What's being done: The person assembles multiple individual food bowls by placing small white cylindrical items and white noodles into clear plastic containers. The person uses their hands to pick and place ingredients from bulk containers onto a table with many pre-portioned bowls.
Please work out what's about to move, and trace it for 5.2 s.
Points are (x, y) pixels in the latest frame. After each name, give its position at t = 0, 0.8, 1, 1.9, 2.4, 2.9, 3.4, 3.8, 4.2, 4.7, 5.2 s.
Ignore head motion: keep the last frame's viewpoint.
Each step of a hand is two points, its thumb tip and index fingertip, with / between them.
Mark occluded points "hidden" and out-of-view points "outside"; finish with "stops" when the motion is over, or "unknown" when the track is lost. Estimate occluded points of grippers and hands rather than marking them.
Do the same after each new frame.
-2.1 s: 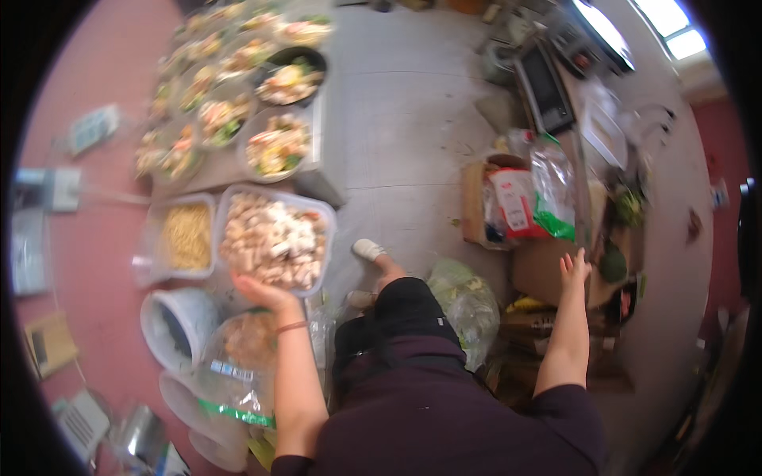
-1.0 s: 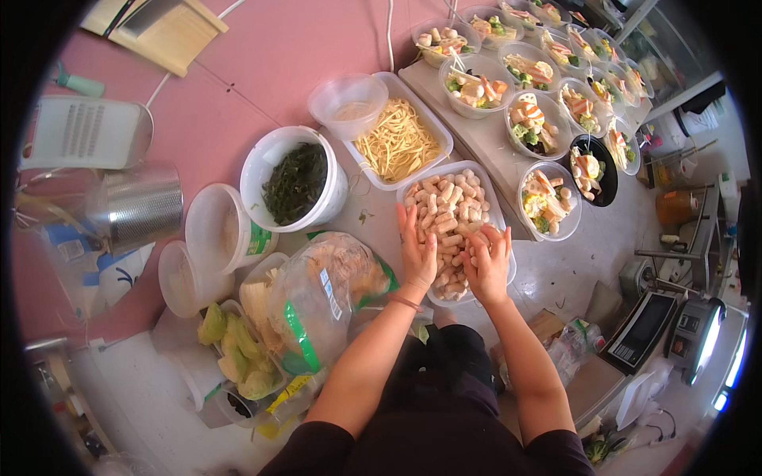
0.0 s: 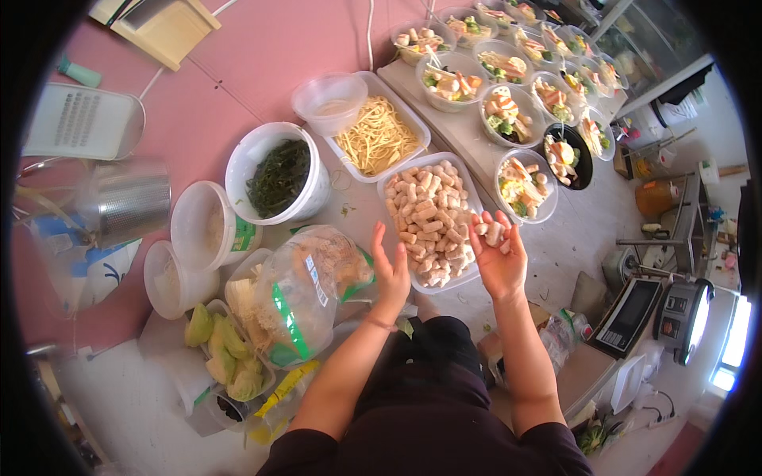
handful of white fish balls and sausages: (492, 232) (483, 246) (495, 246) hidden hidden hidden hidden hidden hidden hidden hidden
left hand: (401, 244)/(383, 226) (451, 270)/(452, 253) (459, 264)/(457, 242) (476, 227)/(474, 226) (471, 226)/(471, 226) (471, 232)/(474, 228) (476, 225)/(487, 214) (441, 189)/(445, 173) (429, 169)/(422, 161) (440, 183)/(430, 161) (434, 187)/(433, 171)
right hand: (518, 225)/(500, 214) (482, 244)/(479, 237) (496, 242)/(495, 236) (485, 243)/(477, 236) (468, 236)/(464, 224) (469, 236)/(464, 219) (480, 230)/(473, 216) (488, 237)/(484, 227) (467, 241)/(468, 236) (460, 234)/(462, 233) (457, 193)/(454, 207)

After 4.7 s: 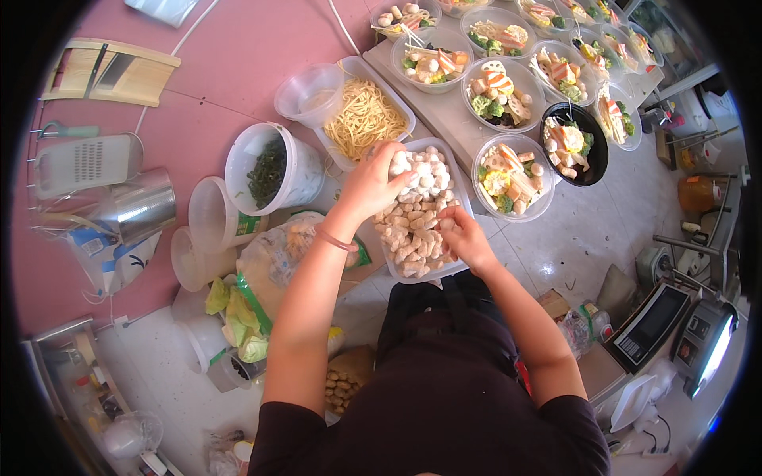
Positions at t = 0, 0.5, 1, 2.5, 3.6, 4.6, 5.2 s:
clear green-trimmed bag of fish tofu: (283, 262) (283, 262) (283, 262) (299, 265) stops
left hand: (411, 174)/(402, 151) (410, 176)/(406, 161) (409, 169)/(406, 159) (280, 307)/(280, 300) (246, 318)/(233, 304) (278, 344)/(262, 335) (273, 291)/(277, 278)
right hand: (438, 225)/(444, 224) (439, 181)/(439, 196) (436, 183)/(439, 196) (459, 232)/(457, 230) (489, 206)/(468, 206) (535, 17)/(523, 14) (462, 244)/(454, 228)

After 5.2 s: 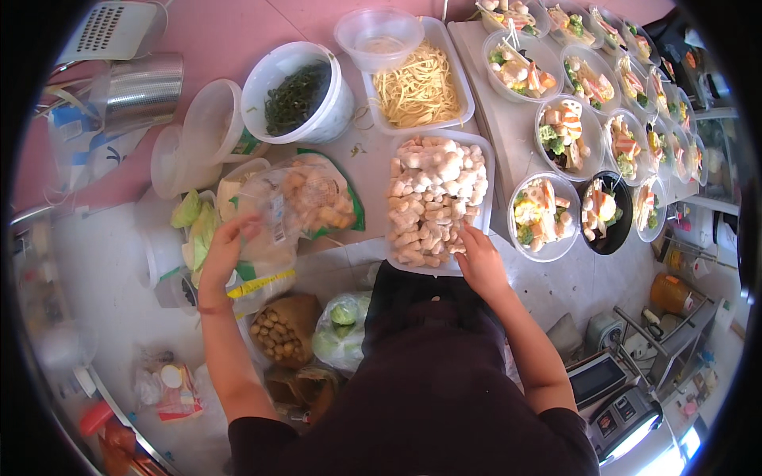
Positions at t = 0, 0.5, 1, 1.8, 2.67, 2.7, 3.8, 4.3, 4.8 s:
left hand: (251, 230)/(259, 216) (298, 208)/(303, 187) (319, 194)/(323, 175) (328, 189)/(326, 182) (253, 209)/(245, 201) (241, 216)/(233, 209) (363, 274)/(357, 255) (221, 259)/(221, 252) (277, 228)/(280, 213)
right hand: (462, 251)/(462, 233) (454, 234)/(455, 228) (464, 235)/(470, 236) (455, 229)/(458, 224) (440, 246)/(442, 235) (438, 253)/(440, 240) (668, 202)/(663, 195) (473, 257)/(472, 245) (451, 233)/(452, 227)

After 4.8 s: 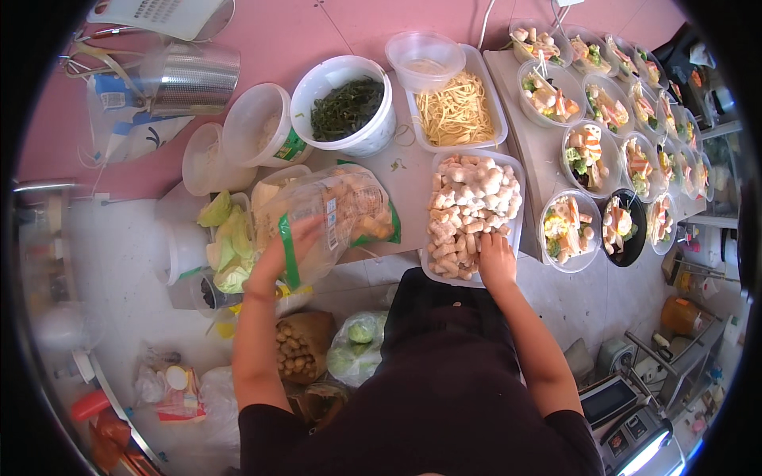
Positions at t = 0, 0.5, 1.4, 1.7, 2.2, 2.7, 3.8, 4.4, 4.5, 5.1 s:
handful of white fish balls and sausages: hidden hidden hidden hidden (493, 246) (508, 246) (600, 160) hidden hidden hidden
left hand: (319, 233)/(323, 219) (341, 219)/(352, 208) (337, 225)/(344, 213) (341, 222)/(348, 210) (311, 215)/(312, 200) (479, 273)/(489, 250) (571, 221)/(591, 219) (447, 277)/(447, 263) (457, 280)/(457, 267) (230, 249)/(232, 243)
right hand: (483, 249)/(485, 243) (485, 254)/(487, 246) (481, 280)/(477, 265) (472, 274)/(474, 263) (478, 269)/(483, 265) (532, 229)/(480, 225) (612, 147)/(596, 137) (622, 63)/(613, 61) (620, 100)/(604, 93) (496, 268)/(495, 259)

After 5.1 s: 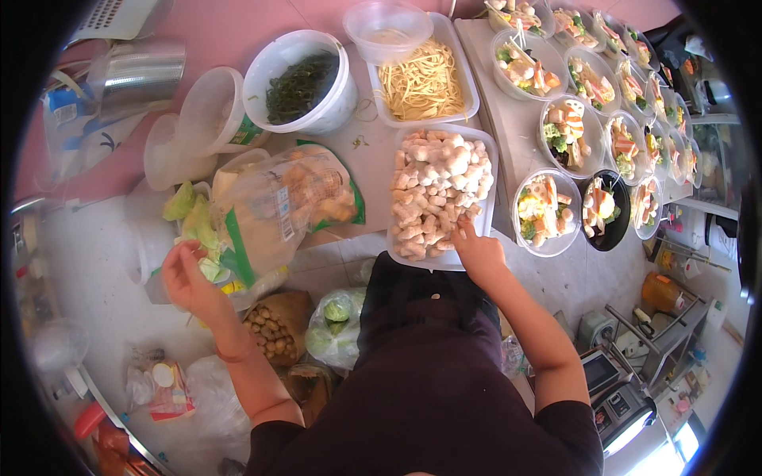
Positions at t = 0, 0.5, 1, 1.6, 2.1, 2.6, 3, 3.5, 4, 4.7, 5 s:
handful of white fish balls and sausages: hidden hidden hidden hidden hidden (586, 225) (611, 201) (665, 166) (660, 145) stops
fish tofu cube: hidden hidden hidden hidden (170, 266) (541, 197) (597, 191) (626, 154) (485, 212) (344, 248) (334, 247)
fish tofu cube: hidden hidden hidden hidden hidden (557, 199) (600, 198) (659, 174) hidden hidden hidden
left hand: (184, 250)/(186, 244) (287, 212)/(292, 202) (305, 207)/(309, 196) (222, 223)/(218, 214) (170, 292)/(161, 282) (530, 213)/(541, 186) (590, 200)/(606, 182) (620, 163)/(634, 145) (490, 224)/(488, 201) (357, 253)/(338, 239) (351, 256)/(330, 238)
right hand: (466, 248)/(465, 239) (459, 244)/(460, 242) (458, 244)/(456, 241) (445, 233)/(458, 224) (451, 259)/(451, 253) (597, 218)/(584, 214) (606, 193)/(601, 183) (673, 166)/(663, 153) (687, 194)/(681, 205) (453, 244)/(452, 235) (451, 250)/(447, 237)

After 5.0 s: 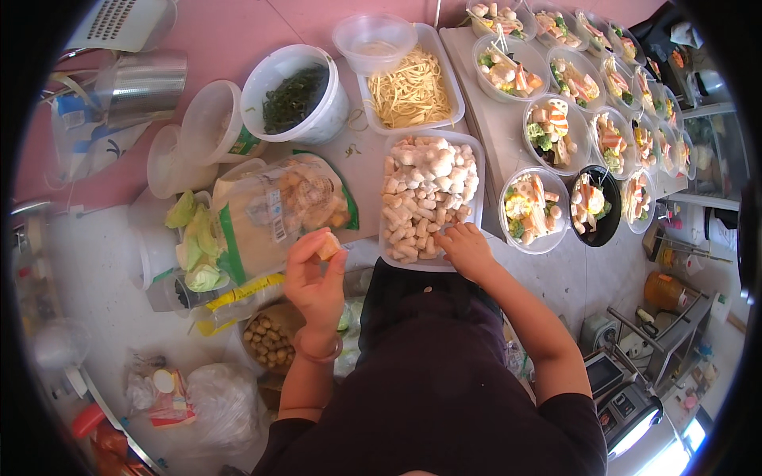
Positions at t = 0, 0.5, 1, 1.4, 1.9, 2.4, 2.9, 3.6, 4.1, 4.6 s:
handful of white fish balls and sausages: hidden (451, 224) (447, 233) (475, 245) (488, 264) (608, 172) hidden hidden hidden hidden
fish tofu cube: (327, 246) (331, 245) (422, 248) (479, 260) (492, 275) hidden hidden hidden hidden hidden
left hand: (344, 255)/(323, 238) (345, 252)/(325, 236) (427, 258)/(424, 239) (415, 227)/(414, 216) (452, 231)/(446, 220) (459, 225)/(464, 203) (257, 288)/(247, 278) (298, 211)/(300, 203) (297, 210)/(300, 197) (279, 215)/(277, 198)
right hand: (445, 254)/(441, 241) (448, 245)/(446, 244) (466, 211)/(446, 215) (504, 226)/(474, 218) (501, 243)/(478, 240) (627, 161)/(618, 139) (646, 107)/(633, 102) (463, 259)/(459, 245) (434, 242)/(437, 214) (432, 241)/(434, 222)

